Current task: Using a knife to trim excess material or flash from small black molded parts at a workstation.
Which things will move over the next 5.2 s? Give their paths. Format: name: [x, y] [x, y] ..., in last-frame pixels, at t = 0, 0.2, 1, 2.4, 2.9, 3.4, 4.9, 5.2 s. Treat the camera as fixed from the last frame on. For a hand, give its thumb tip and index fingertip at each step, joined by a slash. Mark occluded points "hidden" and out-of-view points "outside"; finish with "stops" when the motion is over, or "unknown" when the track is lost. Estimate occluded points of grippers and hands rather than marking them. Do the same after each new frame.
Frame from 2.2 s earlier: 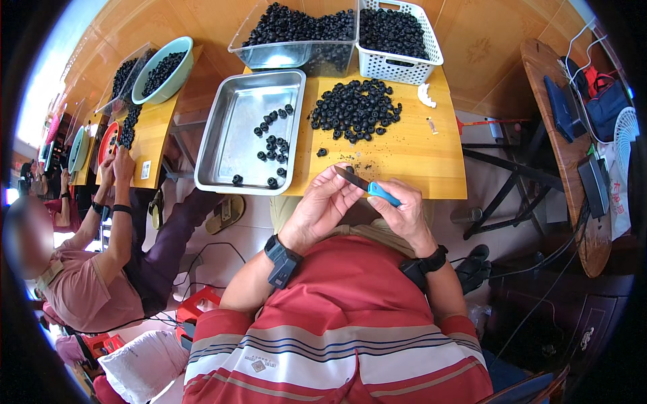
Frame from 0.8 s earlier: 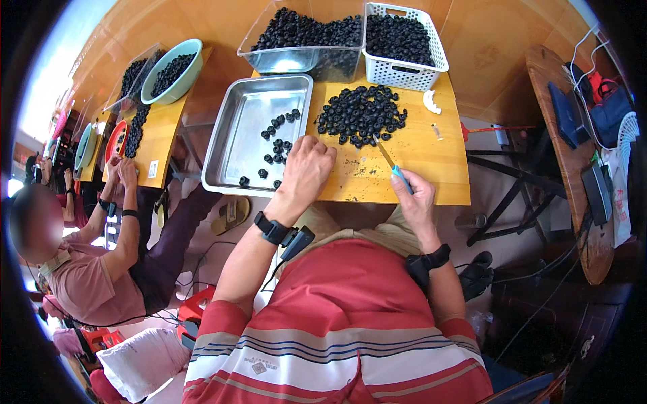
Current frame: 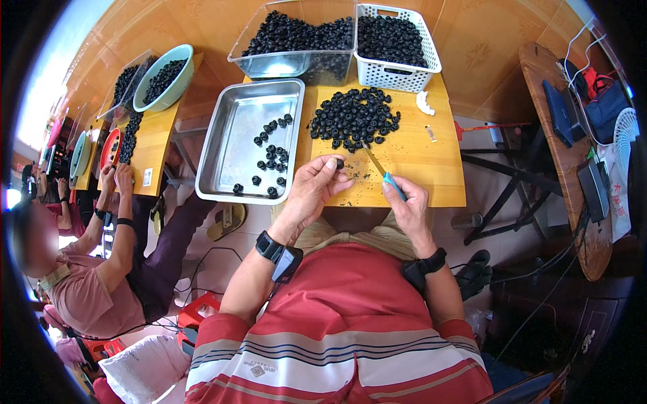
small knife with blue handle: [384, 174] [379, 179] [365, 190] [360, 180] [358, 174] [381, 164] stops
small black molded part: [339, 164] [341, 167] [343, 172] [334, 187] [343, 205] hidden [264, 183] [264, 183]
left hand: [331, 161]/[344, 159] [332, 162]/[346, 161] [332, 170]/[345, 167] [323, 180]/[332, 182] [331, 196]/[342, 200] [296, 171]/[294, 165] [341, 155]/[337, 147] [342, 162]/[342, 151]
right hand: [384, 184]/[384, 181] [379, 188]/[380, 184] [369, 200]/[371, 190] [357, 197]/[360, 185] [354, 187]/[352, 184] [375, 176]/[375, 176] stops

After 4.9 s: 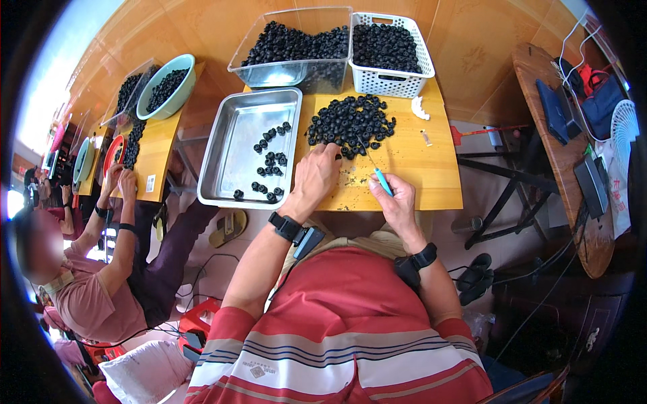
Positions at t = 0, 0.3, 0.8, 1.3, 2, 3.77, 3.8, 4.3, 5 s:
small knife with blue handle: [377, 171] [376, 170] [375, 171] [361, 182] [358, 185] [380, 174] stops
small black molded part: [338, 157] [340, 162] [340, 167] [337, 167] [336, 170] [277, 180] [275, 181] hidden hidden
left hand: [338, 161]/[335, 153] [339, 167]/[339, 157] [337, 169]/[340, 161] [328, 169]/[335, 166] [327, 171]/[334, 168] [280, 186]/[277, 179] [276, 186]/[273, 178] [343, 161]/[344, 150] [354, 176]/[351, 167]
right hand: [372, 182]/[371, 180] [372, 182]/[372, 180] [370, 183]/[371, 182] [365, 189]/[365, 187] [362, 192]/[362, 186] [382, 181]/[381, 178] stops

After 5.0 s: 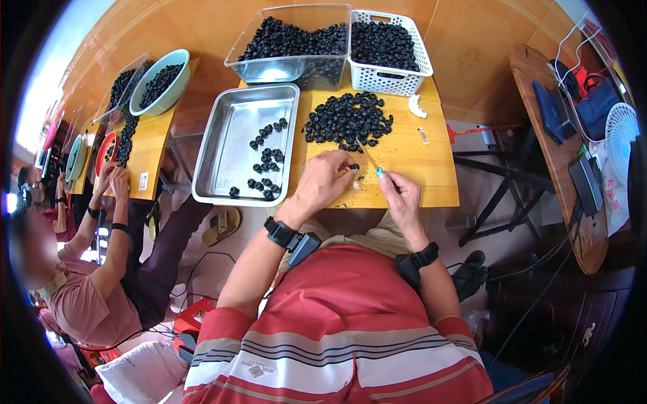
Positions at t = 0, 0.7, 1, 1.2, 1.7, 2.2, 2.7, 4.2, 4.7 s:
small knife with blue handle: [378, 170] [363, 182] [361, 186] [361, 188] [368, 178] [371, 175] [377, 171] [363, 184] [363, 184]
small black molded part: [354, 167] [343, 165] [344, 170] [343, 173] [338, 185] [271, 183] hidden hidden hidden
left hand: [352, 173]/[349, 165] [334, 170]/[338, 162] [335, 174]/[337, 168] [333, 176]/[337, 171] [329, 185]/[334, 177] [276, 185]/[273, 176] [341, 158]/[341, 150] [331, 166]/[338, 166] [333, 169]/[339, 169]
right hand: [381, 176]/[378, 176] [368, 189]/[367, 188] [366, 194]/[364, 190] [365, 195]/[364, 189] [372, 184]/[368, 182] [374, 182]/[372, 181] [381, 177]/[375, 181] [368, 190]/[366, 188] [367, 192]/[365, 186]

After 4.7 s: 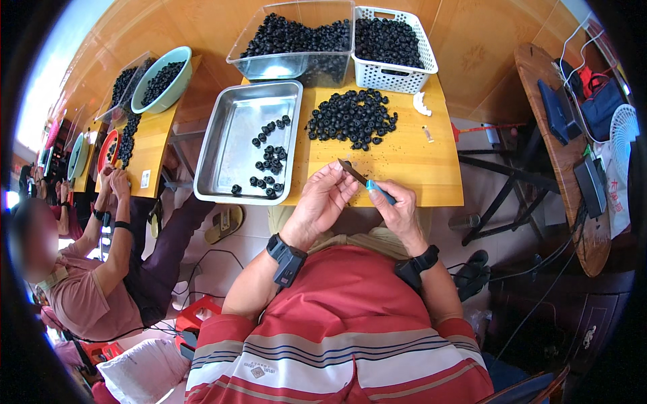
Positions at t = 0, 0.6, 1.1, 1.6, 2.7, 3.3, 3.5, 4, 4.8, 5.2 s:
small knife with blue handle: [367, 183] [379, 168] [375, 171] [374, 170] [375, 171] [376, 171] [376, 171] [377, 170] [363, 190] [376, 180]
small black molded part: [347, 165] [341, 173] [311, 178] hidden hidden hidden hidden hidden hidden hidden
small black molded part: hidden hidden hidden hidden hidden [346, 172] [333, 173] [335, 173] [337, 176] [342, 188]
left hand: [336, 167]/[342, 167] [334, 169]/[342, 168] [306, 179]/[308, 172] [302, 170]/[300, 163] [316, 161]/[322, 154] [340, 180]/[344, 170] [335, 177]/[336, 167] [330, 174]/[335, 164] [330, 177]/[332, 173] [334, 188]/[337, 181]
right hand: [370, 191]/[369, 185] [377, 178]/[376, 175] [378, 177]/[376, 176] [377, 176]/[375, 177] [379, 178]/[377, 177] [379, 178]/[376, 178] [379, 178]/[377, 178] [380, 176]/[377, 179] [366, 197]/[366, 192] [380, 186]/[377, 184]

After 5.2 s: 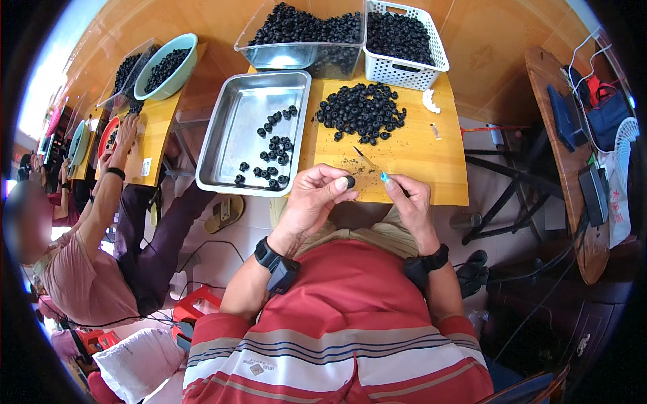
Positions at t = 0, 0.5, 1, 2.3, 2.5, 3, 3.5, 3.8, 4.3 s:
small knife with blue handle: [382, 175] [369, 190] [368, 193] [382, 174] [379, 176] [354, 184] [355, 152] [341, 159] [363, 135]
left hand: [340, 182]/[344, 175] [334, 179]/[335, 175] [334, 186]/[335, 179] [274, 175]/[273, 169] [294, 187]/[292, 181] [293, 199]/[289, 193] [295, 202]/[291, 196] [296, 204]/[293, 198] [303, 207]/[306, 195]
right hand: [386, 181]/[383, 179] [373, 198]/[371, 191] [373, 200]/[371, 194] [386, 181]/[383, 178] [381, 185]/[380, 179] [353, 202]/[368, 184] [347, 179]/[373, 160] [335, 184]/[358, 161] [359, 148]/[374, 146]

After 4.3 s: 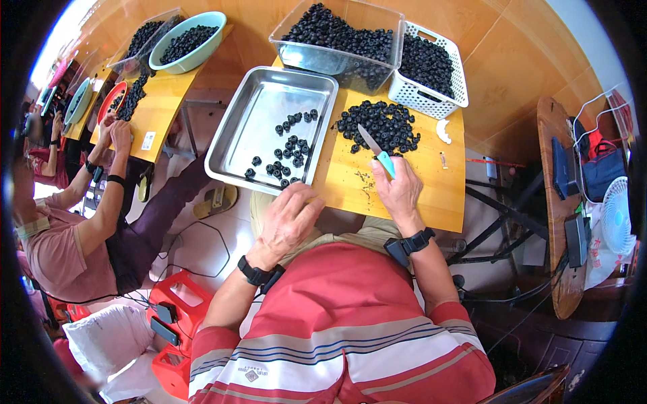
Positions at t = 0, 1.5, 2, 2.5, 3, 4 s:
small knife with blue handle: [379, 153] [389, 162] [378, 178] [375, 186] [376, 188] [391, 177]
small black molded part: [355, 148] [354, 163] [358, 163] [359, 168] [359, 172] [309, 163]
left hand: [313, 212]/[320, 201] [353, 165]/[355, 157] [351, 161]/[358, 155] [351, 170]/[353, 168] [350, 173]/[354, 174] [308, 171]/[307, 163]
right hand: [374, 164]/[387, 165] [386, 171]/[391, 175] [383, 184]/[379, 180] [380, 195]/[380, 187] [380, 196]/[381, 188] [393, 185]/[390, 180]

